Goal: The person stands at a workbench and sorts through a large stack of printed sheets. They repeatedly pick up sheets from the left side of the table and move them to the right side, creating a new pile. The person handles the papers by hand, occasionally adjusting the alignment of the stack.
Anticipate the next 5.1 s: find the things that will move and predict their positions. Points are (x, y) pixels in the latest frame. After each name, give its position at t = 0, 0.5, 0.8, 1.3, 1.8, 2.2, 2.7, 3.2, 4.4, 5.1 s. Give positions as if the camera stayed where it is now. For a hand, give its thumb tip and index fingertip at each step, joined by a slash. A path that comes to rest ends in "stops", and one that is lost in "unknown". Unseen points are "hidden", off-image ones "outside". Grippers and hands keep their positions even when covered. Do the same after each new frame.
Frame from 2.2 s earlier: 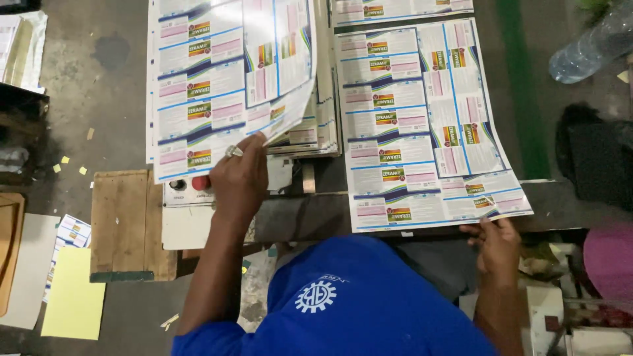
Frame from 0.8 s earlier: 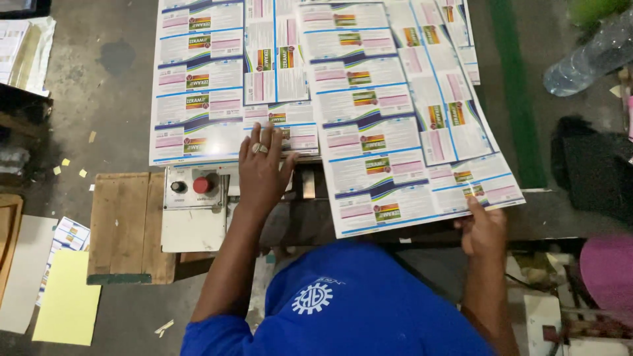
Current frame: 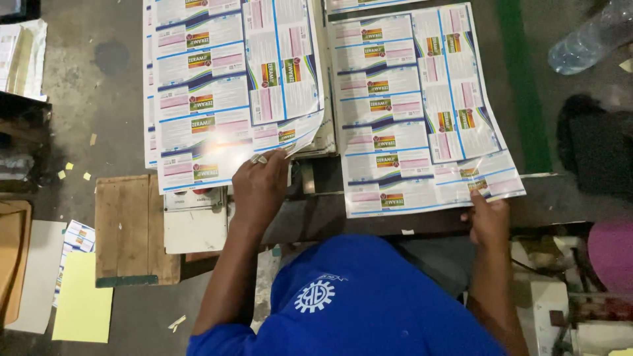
printed label sheet: (420, 111) (405, 48) (405, 48) (405, 48) (405, 48) hidden hidden hidden hidden hidden
printed label sheet: (237, 84) (241, 93) (296, 115) (408, 112) (432, 127) (414, 92) (433, 48) (433, 48) (433, 48) hidden
printed label sheet: hidden (146, 85) (146, 85) (146, 85) (221, 77) (227, 93) (287, 115) (392, 108) (415, 81) (406, 33)
printed label sheet: hidden hidden hidden hidden hidden hidden (165, 85) (165, 85) (229, 83) (303, 114)
left hand: (285, 161)/(284, 154) (309, 180)/(309, 171) (385, 211)/(380, 191) (289, 166)/(261, 133) (254, 142)/(254, 136) (269, 154)/(267, 145) (363, 196)/(363, 184) (291, 153)/(283, 135) (277, 164)/(276, 151) (350, 193)/(341, 166)
right hand: (473, 190)/(473, 186) (444, 183)/(444, 171) (391, 193)/(380, 184) (487, 194)/(486, 187) (495, 211)/(495, 205) (480, 164)/(480, 160) (407, 197)/(399, 179) (472, 189)/(471, 180) (473, 162)/(471, 158) (415, 184)/(411, 178)

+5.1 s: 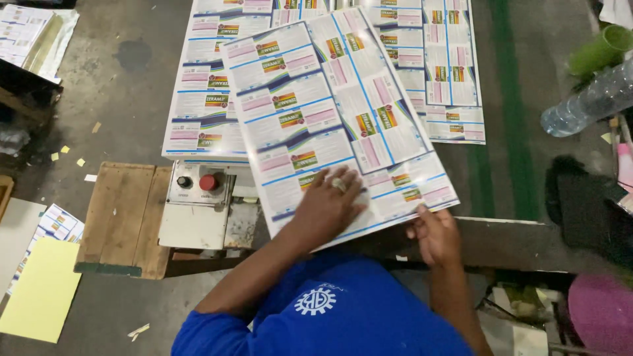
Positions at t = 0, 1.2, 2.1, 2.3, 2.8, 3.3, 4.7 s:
printed label sheet: (336, 124) (435, 128) (468, 64) (468, 64) (468, 64) hidden hidden
printed label sheet: (210, 79) (280, 97) (348, 131) (400, 130) (445, 155) (425, 121) (425, 44)
printed label sheet: hidden hidden (264, 71) (264, 71) (279, 77) (295, 85) (449, 152)
left hand: (361, 206)/(356, 180) (307, 164)/(307, 156) (367, 203)/(367, 184) (311, 161)/(306, 141) (283, 148)/(285, 139) (303, 159)/(304, 152) (292, 161)/(291, 137)
right hand: (420, 208)/(417, 202) (480, 212)/(479, 206) (422, 207)/(416, 204) (466, 216)/(465, 211) (490, 245)/(489, 240) (470, 204)/(466, 199) (488, 240)/(487, 234)

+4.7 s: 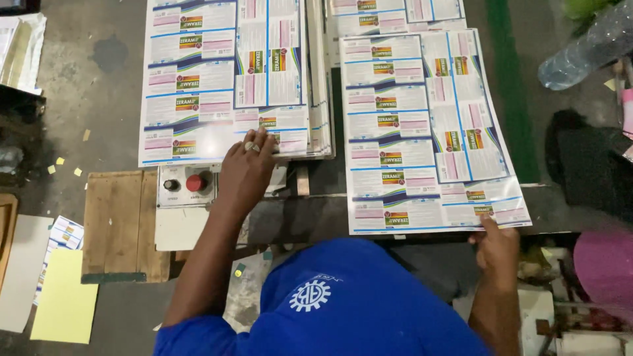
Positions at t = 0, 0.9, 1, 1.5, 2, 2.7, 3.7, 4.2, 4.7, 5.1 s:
printed label sheet: (428, 133) (403, 76) (403, 76) (403, 76) (403, 76) hidden hidden hidden hidden hidden
printed label sheet: (226, 69) (244, 96) (258, 106) (336, 123) (427, 129) (415, 101) (398, 26) hidden hidden hidden
printed label sheet: hidden (149, 89) (149, 89) (149, 89) (149, 89) (230, 85) (286, 152) (453, 143) (436, 213) (425, 134)
printed label sheet: hidden hidden hidden hidden hidden hidden (137, 65) (159, 71) (180, 76) (196, 80)
left hand: (270, 158)/(266, 133) (294, 172)/(293, 166) (318, 186)/(318, 178) (333, 181)/(332, 162) (276, 158)/(270, 136) (274, 162)/(273, 154) (320, 210)/(316, 188) unknown
right hand: (484, 214)/(482, 208) (462, 181)/(464, 174) (442, 191)/(441, 181) (436, 196)/(432, 189) (490, 215)/(488, 208) (478, 178)/(476, 173) (392, 190)/(386, 181) (549, 188)/(534, 188) (492, 214)/(491, 204) (471, 130)/(464, 123)

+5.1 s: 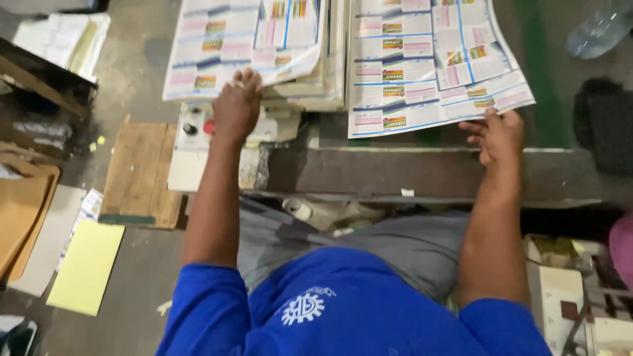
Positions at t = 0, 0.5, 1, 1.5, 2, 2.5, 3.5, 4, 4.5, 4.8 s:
printed label sheet: (433, 54) outside outside outside outside hidden hidden hidden hidden hidden
printed label sheet: (245, 35) (239, 9) outside (376, 36) (419, 35) outside outside hidden hidden hidden
printed label sheet: hidden hidden outside outside outside outside (438, 80) (434, 35) outside outside
printed label sheet: hidden hidden hidden hidden hidden hidden (251, 11) (253, 16) (293, 14) (355, 41)
left hand: (259, 89)/(257, 77) (251, 90)/(252, 76) (318, 121)/(321, 104) (315, 132)/(314, 108) (267, 87)/(271, 75) (269, 78)/(268, 77) (288, 107)/(264, 77) (273, 100)/(270, 87) (320, 133)/(325, 117) (383, 179)/(385, 154)
right hand: (489, 106)/(483, 103) (439, 131)/(450, 118) (363, 163)/(357, 150) (452, 159)/(455, 147) (474, 144)/(473, 136) (460, 104)/(463, 99) (503, 193)/(504, 185) (495, 128)/(490, 123) (428, 157)/(427, 146) (416, 169)/(412, 160)

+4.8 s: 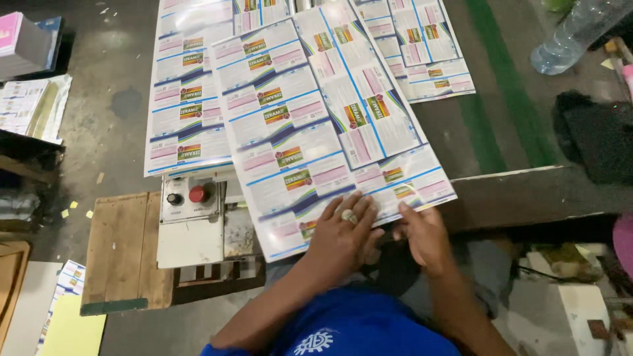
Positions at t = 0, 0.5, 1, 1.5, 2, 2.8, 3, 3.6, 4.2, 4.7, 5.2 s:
printed label sheet: (324, 129) (436, 148) (410, 111) (400, 64) (400, 64) (400, 64) hidden hidden hidden hidden hidden
printed label sheet: (188, 84) (188, 84) (188, 84) (235, 97) (346, 134) (423, 140) (410, 120) (396, 65) (396, 65) (396, 65) hidden
printed label sheet: hidden hidden hidden (154, 104) (154, 104) (235, 104) (230, 107) (267, 121) (402, 148) (431, 150) (412, 108)
printed label sheet: hidden hidden hidden hidden hidden hidden hidden (165, 108) (165, 108) (235, 108) (239, 110)
left hand: (373, 229)/(371, 204) (273, 164)/(251, 137) (267, 160)/(252, 140) (292, 170)/(292, 157) (342, 203)/(338, 174) (255, 166)/(255, 156) (256, 166)/(256, 156) (333, 203)/(333, 187) (285, 174)/(265, 148) (258, 167)/(257, 157) (255, 171)/(255, 160)
right hand: (403, 207)/(398, 197) (513, 220)/(517, 209) (484, 180)/(481, 173) (443, 183)/(443, 169) (441, 200)/(440, 193) (501, 222)/(499, 218) (488, 189)/(487, 183) (417, 206)/(412, 189) (494, 220)/(496, 209) (507, 231)/(508, 223) (494, 193)/(497, 183)

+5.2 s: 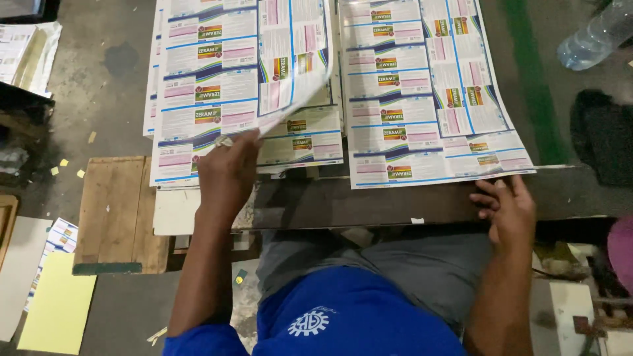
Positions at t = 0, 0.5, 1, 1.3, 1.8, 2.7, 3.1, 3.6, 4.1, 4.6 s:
printed label sheet: (430, 89) (456, 46) (456, 46) hidden hidden hidden hidden hidden hidden hidden
printed label sheet: (242, 79) (313, 101) (404, 120) (454, 128) (431, 112) (451, 38) (451, 38) (451, 38) hidden hidden
printed label sheet: (302, 138) (302, 138) (224, 91) (235, 80) (240, 89) (321, 109) (407, 122) (445, 133) (426, 93) (436, 65)
printed label sheet: hidden hidden hidden hidden hidden (177, 61) (177, 61) (223, 70) (236, 89) (304, 114)
left hand: (255, 147)/(256, 135) (365, 196)/(370, 175) (301, 184)/(288, 148) (256, 152)/(254, 135) (265, 157)/(264, 148) (374, 212)/(373, 186) (276, 135)/(252, 105) (241, 136)/(242, 124) (264, 155)/(264, 144) (361, 209)/(362, 189)
right hand: (497, 182)/(500, 171) (395, 192)/(391, 174) (499, 201)/(500, 190) (526, 222)/(529, 214) (495, 195)/(494, 188) (413, 193)/(406, 185) (498, 212)/(497, 201) (511, 230)/(508, 222) (493, 175)/(490, 166) (405, 202)/(400, 187)

